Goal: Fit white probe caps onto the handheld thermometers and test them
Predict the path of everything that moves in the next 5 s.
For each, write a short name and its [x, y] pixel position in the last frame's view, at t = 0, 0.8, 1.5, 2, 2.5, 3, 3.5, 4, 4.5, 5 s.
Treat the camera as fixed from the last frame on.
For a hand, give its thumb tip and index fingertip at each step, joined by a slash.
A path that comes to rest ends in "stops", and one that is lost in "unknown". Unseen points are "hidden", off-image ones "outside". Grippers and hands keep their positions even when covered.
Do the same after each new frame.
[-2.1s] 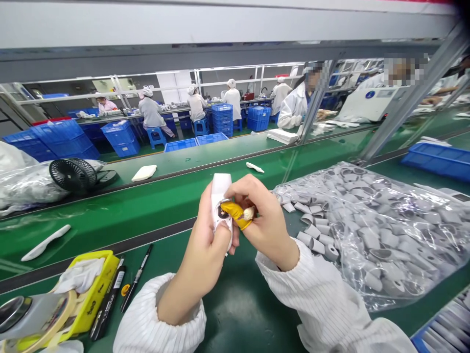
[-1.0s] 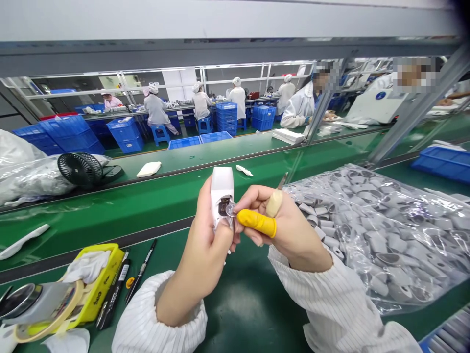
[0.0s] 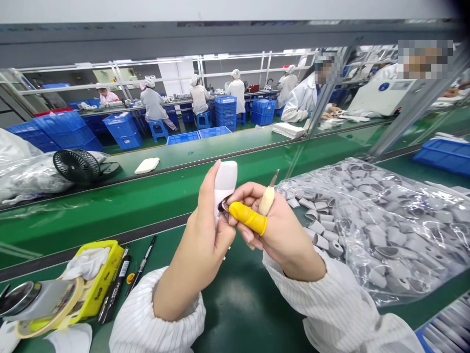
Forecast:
white handheld thermometer: [224, 194] [231, 198] [226, 181] [183, 189] [175, 192] [154, 198] stops
white handheld thermometer: [210, 169] [210, 169] [210, 169] [210, 169] [204, 170] [215, 174] [241, 216] [239, 218] [237, 220] [239, 205]
white probe cap: hidden hidden hidden hidden hidden [293, 183] [269, 168] [250, 187] [247, 192] [251, 182]
small cream-handled screwdriver: [268, 197] [251, 198] hidden hidden hidden hidden [309, 174] [281, 199] [276, 208] [277, 197]
left hand: [226, 218]/[222, 164] [230, 219]/[223, 169] [229, 198]/[218, 167] [187, 192]/[182, 189] [199, 179]/[196, 175] [209, 172]/[214, 177] [248, 222]/[228, 174] [254, 226]/[225, 175] [250, 225]/[217, 171] [247, 213]/[231, 220]
right hand: [225, 208]/[233, 202] [227, 208]/[231, 203] [298, 206]/[288, 201] [298, 211]/[282, 204] [301, 213]/[284, 205] [294, 183]/[294, 179] [282, 155]/[266, 152] [246, 190]/[242, 174] [239, 194]/[235, 179] [248, 180]/[243, 169]

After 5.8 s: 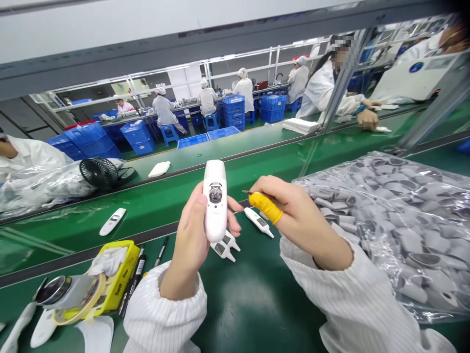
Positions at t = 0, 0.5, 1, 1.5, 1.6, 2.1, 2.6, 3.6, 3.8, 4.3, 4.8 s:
white handheld thermometer: [215, 202] [220, 204] [223, 202] [226, 219] [229, 219] [223, 207] [232, 203] [236, 197] [236, 197] [194, 198] [194, 198]
white probe cap: [214, 171] [220, 174] [222, 175] [237, 189] [240, 188] [226, 178] [232, 179] [244, 185] [246, 185] [218, 191] [194, 195]
small cream-handled screwdriver: [253, 194] [243, 204] [242, 203] [253, 210] [257, 213] [250, 240] [257, 194] hidden hidden hidden hidden
left hand: [211, 187]/[222, 186] [218, 198]/[225, 179] [221, 197]/[224, 178] [232, 210]/[241, 208] [235, 221]/[245, 206] [228, 215]/[229, 182] [231, 219]/[230, 180] unknown
right hand: [252, 196]/[255, 210] [243, 207]/[250, 221] [249, 207]/[248, 216] [240, 204]/[226, 209] [243, 202]/[233, 209] [230, 214]/[228, 216] [219, 211]/[238, 199] [293, 209]/[292, 203] [297, 208]/[288, 205] [291, 213]/[281, 208] [290, 198]/[284, 191]

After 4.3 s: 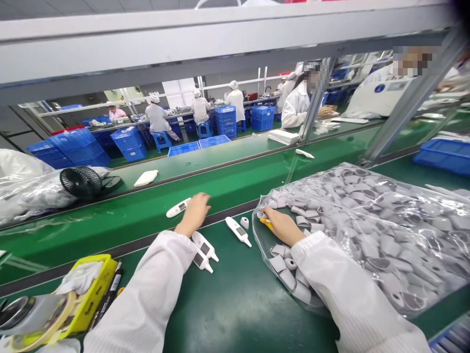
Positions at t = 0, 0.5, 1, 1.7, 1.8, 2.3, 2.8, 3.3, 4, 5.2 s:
white handheld thermometer: [238, 230] [235, 234] [212, 220] [213, 228] [211, 225] [212, 220] [209, 214] [192, 212] [195, 220] [201, 214]
white probe cap: [158, 212] [41, 240] stops
white probe cap: hidden [265, 204] [239, 181] [223, 194] [221, 198] [223, 197] [220, 191] [192, 183] [205, 192] [204, 190]
small cream-handled screwdriver: hidden hidden [258, 198] [249, 201] [244, 206] [245, 214] [247, 209] [218, 206] [217, 225] [221, 217]
left hand: [217, 210]/[215, 202] [240, 232]/[237, 228] [211, 226]/[219, 204] [226, 237]/[205, 192] [226, 236]/[206, 192] [225, 225]/[211, 228] [216, 219]/[207, 219] [187, 203]/[197, 191] [196, 207]/[201, 214] [210, 224]/[204, 191]
right hand: [270, 221]/[260, 216] [265, 207]/[261, 200] [250, 170]/[245, 168] [216, 199]/[218, 184] [215, 198]/[217, 184] [219, 198]/[215, 186] [218, 198]/[220, 181] [222, 211]/[214, 215] [205, 216]/[199, 217] [190, 226]/[205, 217]

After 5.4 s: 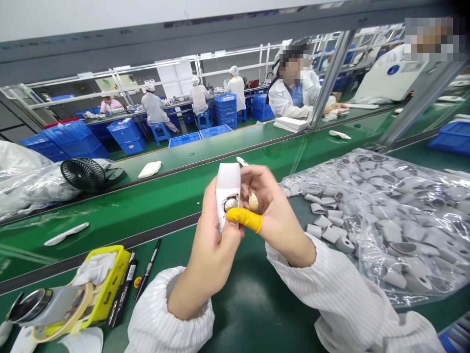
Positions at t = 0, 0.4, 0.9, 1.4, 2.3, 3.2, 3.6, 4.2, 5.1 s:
white handheld thermometer: [228, 201] [229, 203] [222, 198] [205, 184] hidden [83, 224] stops
white handheld thermometer: [242, 162] [242, 162] [242, 162] [242, 162] [224, 165] hidden [250, 219] [251, 212] [257, 210]
white probe cap: [229, 174] [230, 177] [221, 171] [212, 174] hidden [96, 213] stops
white probe cap: hidden hidden hidden hidden hidden [270, 161] [256, 183] stops
small cream-handled screwdriver: [253, 200] [252, 198] [252, 220] [251, 228] [249, 227] [299, 173] [292, 190] [289, 196] [286, 189]
left hand: [237, 213]/[229, 176] [238, 220]/[229, 177] [228, 208]/[221, 172] [210, 191]/[204, 175] [216, 172]/[213, 169] [252, 215]/[242, 189] [258, 224]/[236, 179] [260, 220]/[242, 183] [257, 219]/[260, 219]
right hand: [221, 219]/[239, 186] [226, 216]/[238, 195] [261, 211]/[255, 210] [254, 221]/[243, 220] [250, 222]/[244, 221] [278, 150]/[263, 148] [252, 182]/[248, 170] [252, 180]/[245, 174] [256, 170]/[247, 168]

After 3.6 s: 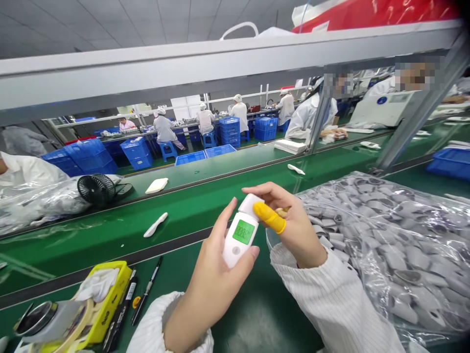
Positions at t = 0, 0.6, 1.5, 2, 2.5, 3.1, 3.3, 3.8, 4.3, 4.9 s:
white handheld thermometer: [241, 235] [244, 228] [250, 225] [237, 218] [224, 212] [226, 212] [226, 215] [225, 225] [221, 217] [228, 216]
white probe cap: [251, 206] [253, 206] [253, 205] [234, 199] [219, 193] [223, 194] [225, 195] [233, 200] [224, 196] [223, 194]
small cream-handled screwdriver: [281, 213] [279, 218] [278, 211] [256, 196] [239, 219] [240, 219] [238, 221] [256, 229] [243, 250] [278, 222]
left hand: [255, 242]/[236, 200] [256, 239]/[241, 204] [253, 237]/[257, 238] unknown
right hand: [248, 205]/[245, 193] [248, 202]/[243, 197] [251, 194]/[245, 192] [256, 197]/[253, 206] [236, 219]/[241, 231] [246, 219]/[244, 229] [240, 222]/[240, 230] [243, 219]/[232, 222] [231, 227]/[228, 226] [241, 223]/[244, 205]

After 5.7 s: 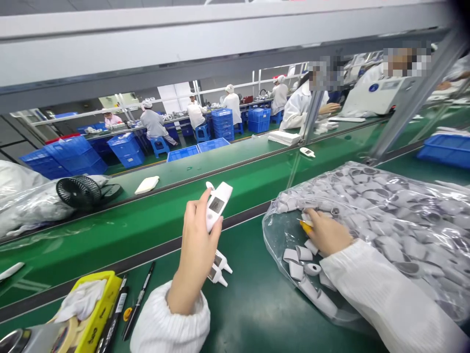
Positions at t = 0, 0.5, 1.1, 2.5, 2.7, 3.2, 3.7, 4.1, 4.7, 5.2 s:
white handheld thermometer: [217, 207] [190, 211] [170, 215] stops
white handheld thermometer: [210, 186] [210, 186] [206, 184] [233, 245] [230, 239] [233, 230] [233, 225] [198, 222] [205, 228] [215, 233]
white probe cap: [224, 191] [196, 200] [174, 207] stops
white probe cap: hidden hidden [304, 215] [246, 204] [239, 207] [243, 203] [242, 201] [194, 189] [210, 194] [226, 200]
small cream-handled screwdriver: [307, 224] [307, 225] [314, 225] [277, 213] [265, 218] [270, 213] [247, 212] [232, 211] [223, 224] [243, 231]
left hand: [216, 214]/[209, 189] [193, 204]/[187, 199] [201, 181]/[200, 181] [250, 246]/[223, 197] [244, 239]/[218, 195] [242, 230]/[230, 241] [246, 230]/[228, 238] [200, 205]/[215, 205] [206, 211]/[215, 198] [220, 235]/[223, 195]
right hand: [309, 222]/[304, 213] [314, 227]/[298, 208] [309, 223]/[297, 208] [236, 213]/[236, 194] [231, 213]/[231, 197] [236, 201]/[233, 190] [239, 205]/[236, 189] [233, 212]/[238, 226] [219, 222]/[230, 236] [227, 222]/[219, 229]

